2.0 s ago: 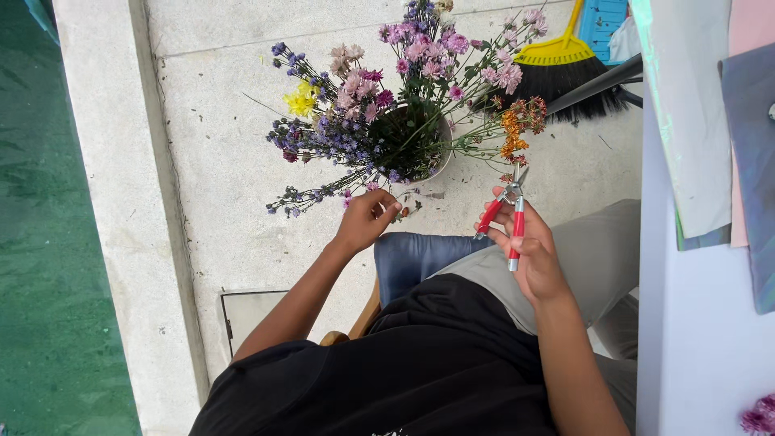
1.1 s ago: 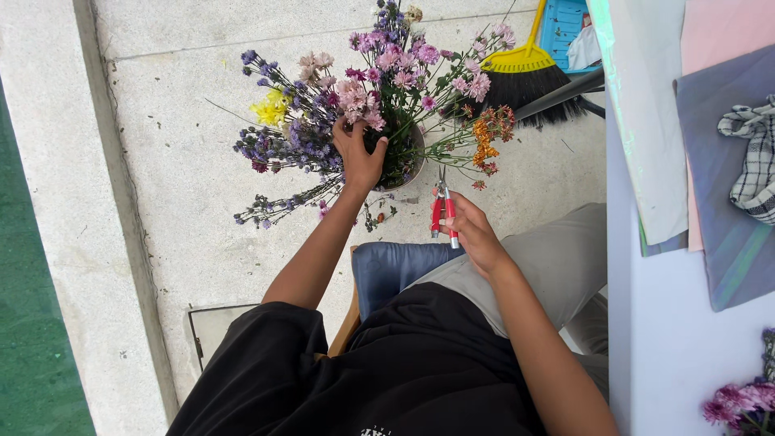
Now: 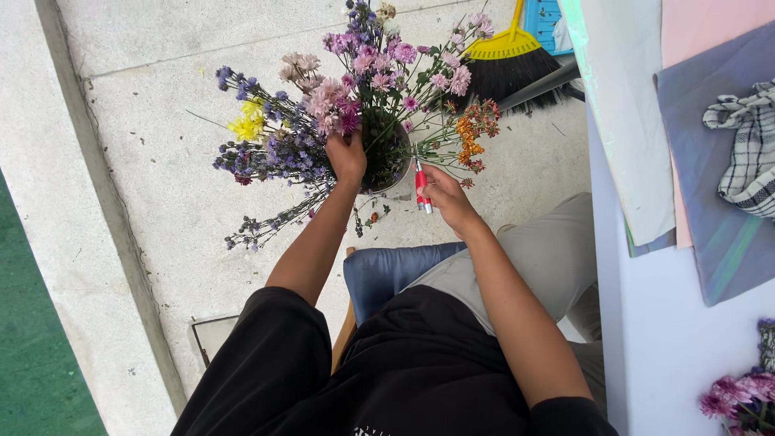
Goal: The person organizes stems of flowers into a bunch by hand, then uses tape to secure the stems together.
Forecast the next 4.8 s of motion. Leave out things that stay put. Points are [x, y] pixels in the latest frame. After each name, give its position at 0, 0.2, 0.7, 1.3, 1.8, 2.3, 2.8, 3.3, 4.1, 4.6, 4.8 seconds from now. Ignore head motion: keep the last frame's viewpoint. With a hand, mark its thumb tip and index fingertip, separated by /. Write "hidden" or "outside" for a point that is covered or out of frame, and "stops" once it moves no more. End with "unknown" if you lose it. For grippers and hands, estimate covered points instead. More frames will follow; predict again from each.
red-handled pruning shears: [420, 179] [420, 180] [420, 183] [444, 166] [479, 155] [461, 157] [455, 156] [456, 155] [414, 185] [420, 188] [420, 190]
rust-red flower stem: [475, 130] [475, 130] [475, 130] [475, 130] [439, 125] [396, 148] [440, 182] [451, 191] [260, 162] [179, 145] [194, 149]
orange flower stem: [466, 138] [466, 138] [466, 138] [466, 138] [408, 109] [354, 104] [395, 132] [335, 68] [371, 75] stops
magenta flower stem: [348, 116] [335, 123] [335, 128] [331, 109] stops
left hand: [356, 129]/[353, 141] [349, 130]/[346, 147] [353, 141]/[350, 157] [424, 156]/[411, 139] [395, 140]/[394, 131] [373, 138]/[378, 136] [388, 157]/[398, 150] [391, 178]/[362, 136] [358, 147]/[374, 162] [247, 120]/[282, 135] [263, 126]/[296, 141]
right hand: [419, 189]/[415, 169] [419, 190]/[415, 168] [419, 195]/[416, 173] [435, 176]/[445, 156] [468, 164]/[484, 141] [464, 161]/[458, 144] [468, 169]/[442, 153] [475, 168]/[441, 151] [426, 191]/[410, 175] [434, 189]/[417, 188] [433, 191]/[415, 189]

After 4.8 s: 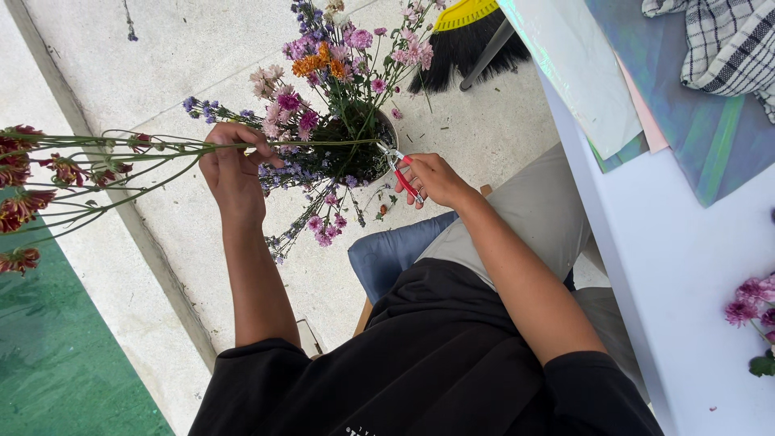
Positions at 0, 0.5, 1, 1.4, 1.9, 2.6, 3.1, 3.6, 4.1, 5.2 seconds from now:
red-handled pruning shears: [400, 167] [399, 165] [401, 177] [403, 163] [402, 166] [562, 170] outside [770, 200] stops
rust-red flower stem: [139, 160] [152, 156] [163, 167] [163, 172] [165, 165] [222, 175] [522, 126] outside outside outside
black and white checked cloth: [724, 42] [724, 42] [724, 42] [724, 42] [724, 42] [724, 42] [724, 42] outside [577, 212] outside
left hand: [215, 133]/[254, 142] [225, 130]/[261, 140] [219, 131]/[258, 142] [239, 130]/[276, 146] [243, 129]/[282, 150] [313, 155]/[319, 132] [490, 149]/[493, 125] [585, 13]/[560, 21] [645, 27]/[620, 48] [642, 249]/[612, 263]
right hand: [410, 165]/[396, 168] [410, 166]/[393, 167] [406, 176]/[394, 180] [412, 167]/[396, 164] [409, 168]/[396, 172] [552, 222]/[541, 138] [711, 203]/outside outside [638, 268]/[677, 187] outside

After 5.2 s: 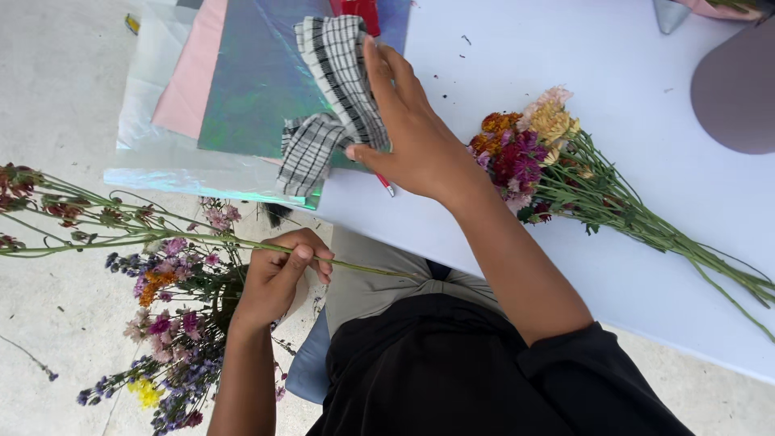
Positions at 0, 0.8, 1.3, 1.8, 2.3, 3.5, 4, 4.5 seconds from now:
rust-red flower stem: [163, 233] [417, 168] [448, 185] [450, 181] [442, 179] [457, 173] [532, 190] [559, 209]
bunch of mixed flowers: [584, 184] [584, 184] [555, 193] [572, 183] [617, 166] [594, 174] [609, 177] [596, 181]
left hand: [307, 248]/[331, 259] [497, 223]/[502, 214] [500, 223]/[503, 232] [504, 225]/[504, 234] [501, 226]/[504, 236] [516, 225]/[517, 228] [592, 242]/[595, 256] [631, 240]/[643, 248]
right hand: [351, 145]/[377, 43] [565, 281]/[549, 258] [591, 241]/[631, 173] [634, 231]/[650, 212] [669, 224]/[687, 218] [655, 223]/[650, 214] [662, 214]/[661, 213] [659, 226]/[645, 198]

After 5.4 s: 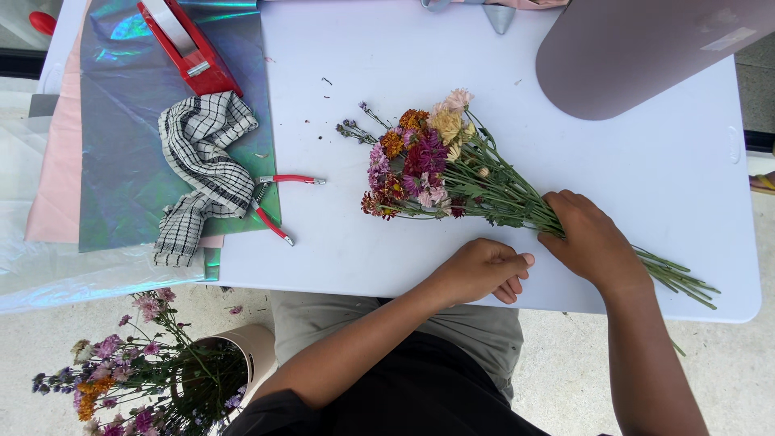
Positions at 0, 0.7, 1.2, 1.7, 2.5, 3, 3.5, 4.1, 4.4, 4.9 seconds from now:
bunch of mixed flowers: [490, 184] [474, 217] [458, 244] [454, 243] [400, 245] [304, 247] [281, 237] [253, 239] [214, 234] [257, 247]
left hand: [531, 257]/[525, 284] [527, 268]/[522, 182] [524, 282]/[517, 218] [502, 271]/[487, 222] [478, 263]/[456, 253] [367, 290]/[324, 194] [334, 233]/[325, 226] [302, 229]/[289, 225] [265, 221]/[261, 225] [287, 237]/[304, 228]
right hand: [546, 237]/[544, 211] [530, 261]/[536, 232] [513, 266]/[517, 247] [505, 260]/[503, 242] [447, 255]/[461, 254] [371, 256]/[392, 260] [330, 245]/[362, 248] [304, 249]/[336, 240] [253, 214]/[262, 182] [180, 112]/[206, 70]

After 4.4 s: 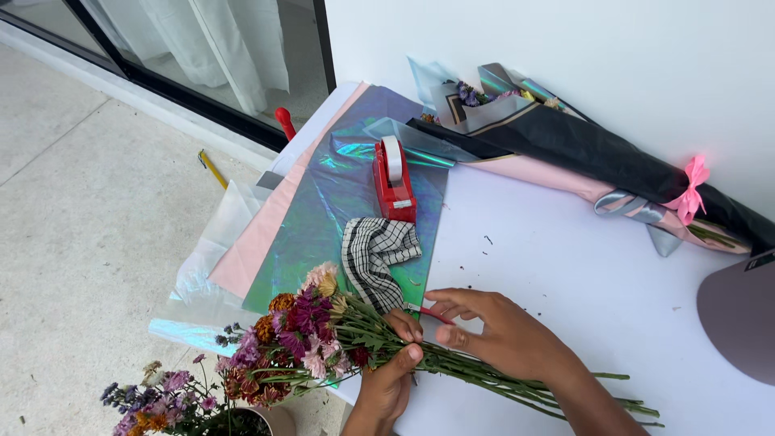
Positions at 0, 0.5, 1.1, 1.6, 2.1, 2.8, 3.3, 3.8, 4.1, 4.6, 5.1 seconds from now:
bunch of mixed flowers: [369, 339] [349, 338] [363, 333] [503, 373] [494, 363] [509, 376] [512, 380] [507, 375] stops
red tape dispenser: [394, 182] [391, 184] [454, 205] [610, 335] [618, 344] stops
strip of clear tape: hidden hidden hidden hidden hidden hidden [695, 409] [691, 422] [692, 417] [687, 422] [666, 408]
left hand: [422, 349]/[409, 346] [379, 340]/[399, 338] [422, 334]/[409, 332] [546, 397]/[529, 384] [526, 378]/[512, 367] [549, 390]/[534, 380] [561, 397]/[543, 386] [557, 388]/[534, 377] [561, 387]/[536, 378] stops
right hand: [427, 346]/[420, 305] [373, 220]/[401, 194] [456, 253]/[478, 220] [621, 393]/[645, 367] [665, 390]/[660, 378] [685, 385]/[669, 391] [718, 433]/[701, 435] [693, 426]/outside [687, 434]/outside [685, 428]/outside [652, 409]/outside

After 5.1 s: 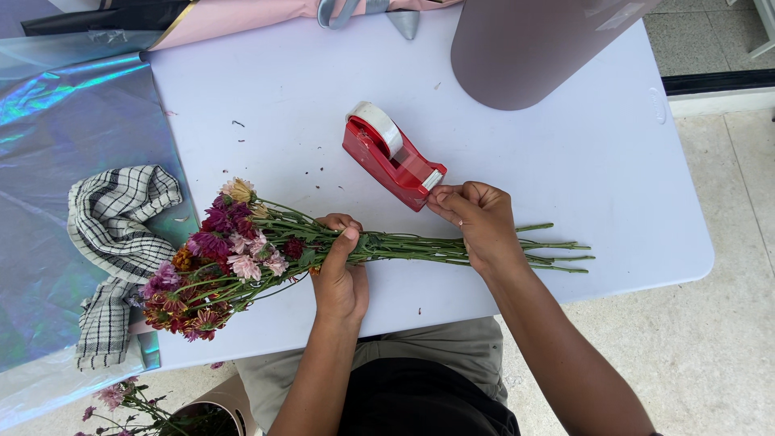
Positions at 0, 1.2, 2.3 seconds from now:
bunch of mixed flowers: [305, 248] [318, 297] [308, 298]
strip of clear tape: [442, 190] [393, 247] [399, 283]
left hand: [355, 229]/[336, 232] [396, 288]/[371, 278] [376, 292]/[361, 278]
right hand: [436, 198]/[459, 213] [407, 254]/[438, 278] [401, 286]/[426, 309]

